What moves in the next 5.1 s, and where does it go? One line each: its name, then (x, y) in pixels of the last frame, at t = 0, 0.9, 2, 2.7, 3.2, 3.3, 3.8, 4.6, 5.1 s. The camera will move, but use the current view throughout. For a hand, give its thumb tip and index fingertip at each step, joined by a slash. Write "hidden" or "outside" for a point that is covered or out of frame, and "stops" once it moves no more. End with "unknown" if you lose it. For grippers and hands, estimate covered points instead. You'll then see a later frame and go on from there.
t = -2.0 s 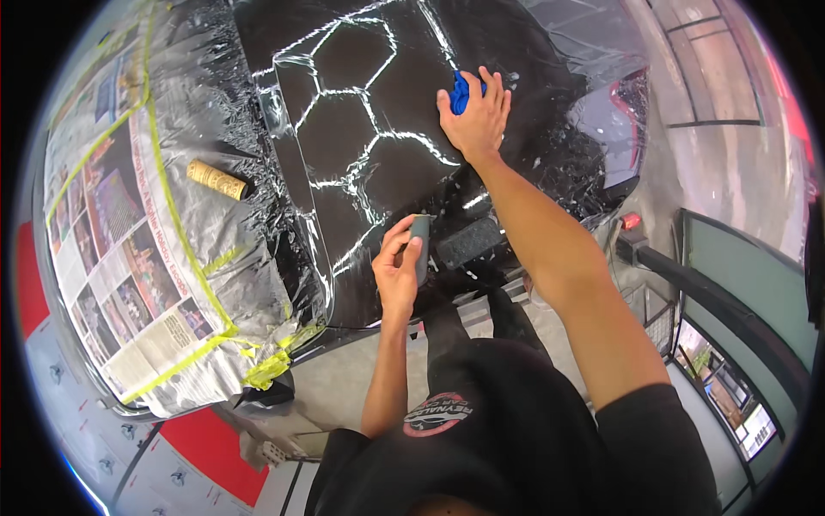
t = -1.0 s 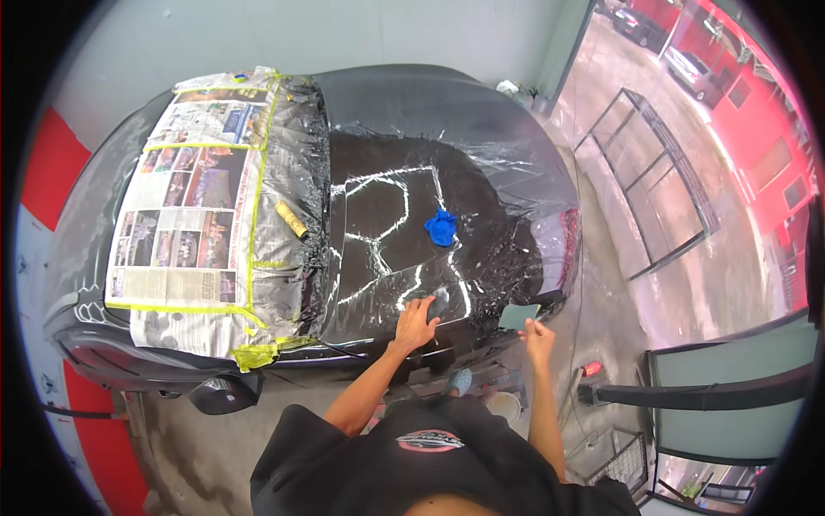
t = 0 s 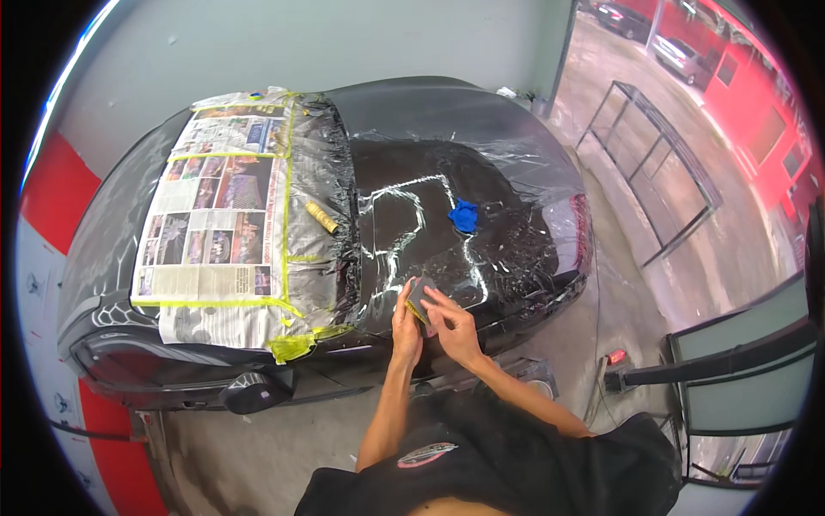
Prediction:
gray-green sandpaper sheet: (420, 295) (501, 284) (419, 309) (352, 231) (349, 217) (351, 218) (348, 204) (349, 205) (350, 212)
black and yellow sanding block: (416, 307) (500, 292) (416, 312) (351, 231) (347, 214) (349, 214) (346, 201) (348, 202) (349, 209)
left hand: (414, 299)/(412, 278) (491, 305)/(498, 273) (421, 322)/(412, 309) (360, 230)/(352, 223) (357, 217)/(350, 210) (360, 217)/(354, 209) stops
right hand: (428, 313)/(423, 299) (501, 307)/(513, 270) (413, 316)/(420, 302) (456, 225)/(484, 223) (457, 234)/(485, 228) stops

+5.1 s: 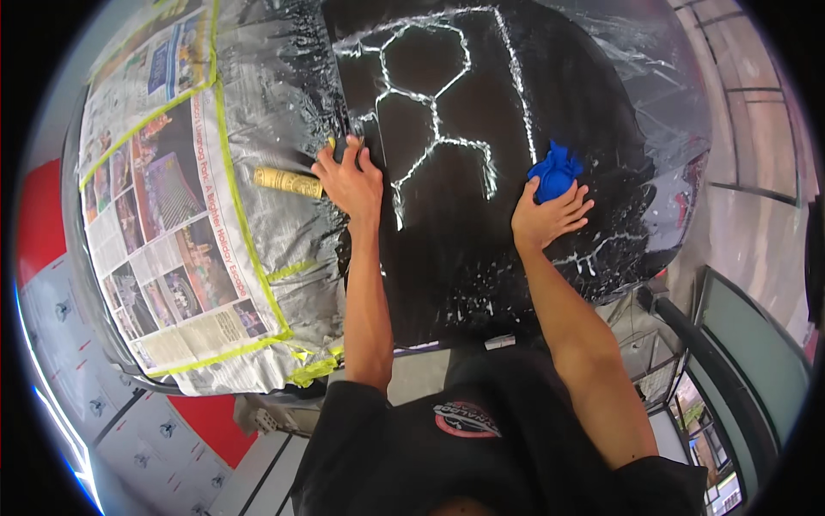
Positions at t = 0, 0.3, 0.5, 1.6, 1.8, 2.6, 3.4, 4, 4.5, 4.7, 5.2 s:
gray-green sandpaper sheet: (343, 147) (340, 139) (332, 122) (340, 139) (338, 132) (335, 135) (335, 129) (333, 124) (343, 146) stops
black and yellow sanding block: (339, 150) (336, 141) (328, 125) (336, 142) (333, 135) (332, 138) (332, 131) (329, 127) (339, 149) stops

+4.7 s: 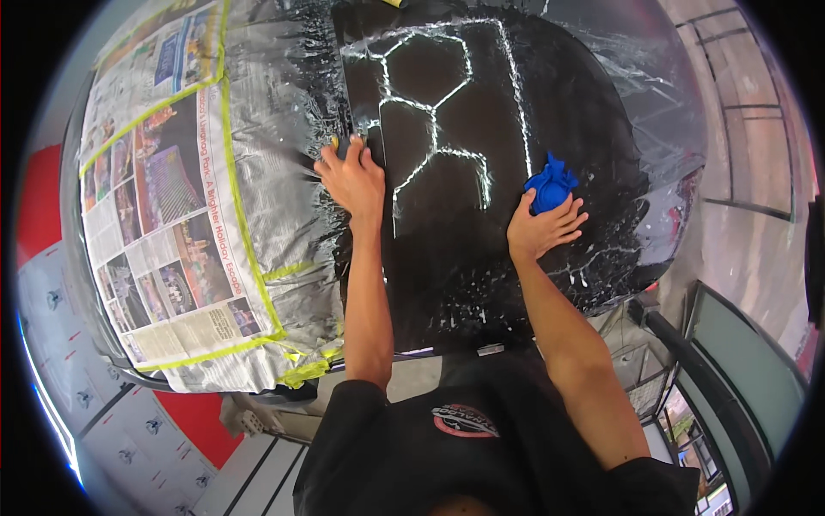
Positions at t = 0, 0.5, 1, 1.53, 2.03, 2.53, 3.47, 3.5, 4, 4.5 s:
gray-green sandpaper sheet: (346, 146) (344, 148) (339, 135) (342, 137) (340, 137) (345, 147) (348, 152) (347, 153) (334, 125) (348, 150)
black and yellow sanding block: (342, 148) (340, 151) (335, 137) (337, 139) (336, 140) (341, 150) (344, 155) (343, 155) (330, 128) (344, 152)
left hand: (365, 150)/(358, 138) (365, 149)/(359, 136) (359, 141)/(353, 128) (358, 139)/(354, 127) (359, 145)/(355, 131) (361, 150)/(356, 137) (361, 143)/(358, 129) (360, 144)/(357, 131) (352, 134)/(348, 122) (362, 149)/(359, 136)

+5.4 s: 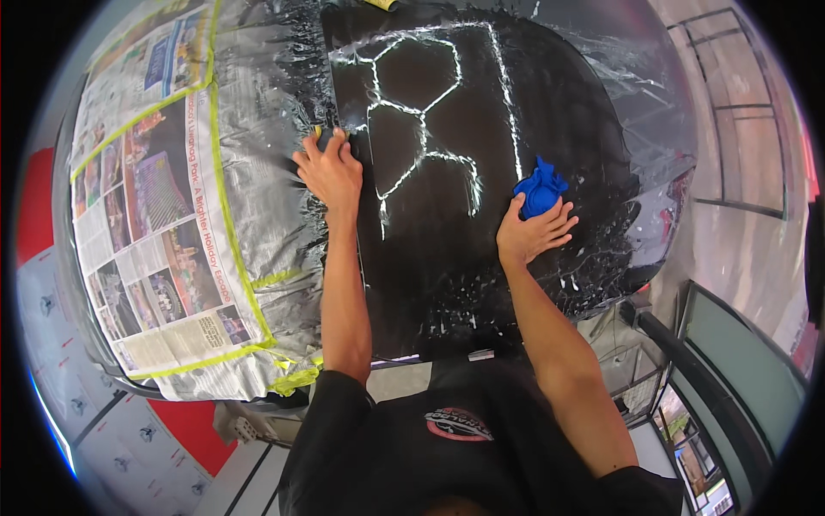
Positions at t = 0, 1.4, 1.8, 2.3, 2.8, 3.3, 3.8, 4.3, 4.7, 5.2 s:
gray-green sandpaper sheet: (327, 137) (332, 136) (341, 147) (334, 143) (342, 157) (329, 134) (345, 156) (328, 133) (325, 129) (337, 142)
black and yellow sanding block: (324, 139) (329, 139) (338, 149) (330, 145) (339, 159) (326, 138) (341, 159) (324, 135) (321, 131) (333, 145)

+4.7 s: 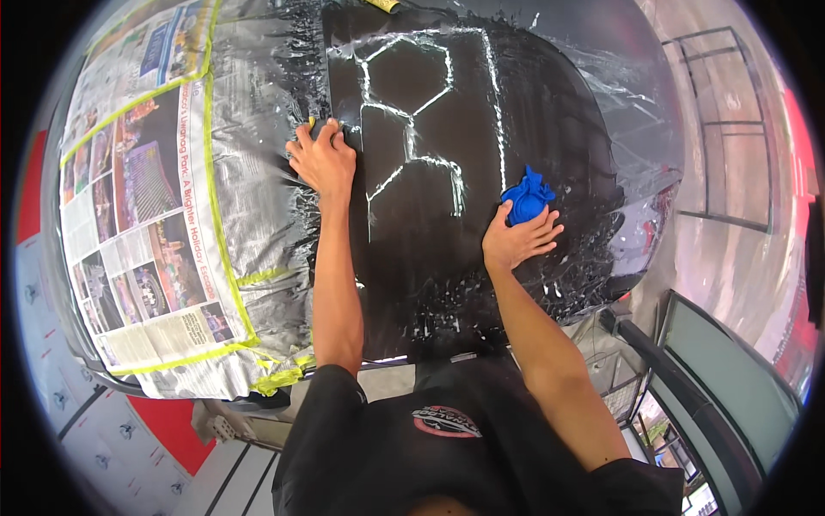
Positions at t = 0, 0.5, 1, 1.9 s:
gray-green sandpaper sheet: (321, 128) (331, 141) (332, 154) (321, 133)
black and yellow sanding block: (317, 129) (327, 144) (328, 155) (317, 134)
left hand: (338, 138)/(335, 126) (344, 147)/(341, 134) (349, 156)/(347, 144) (341, 145)/(337, 131)

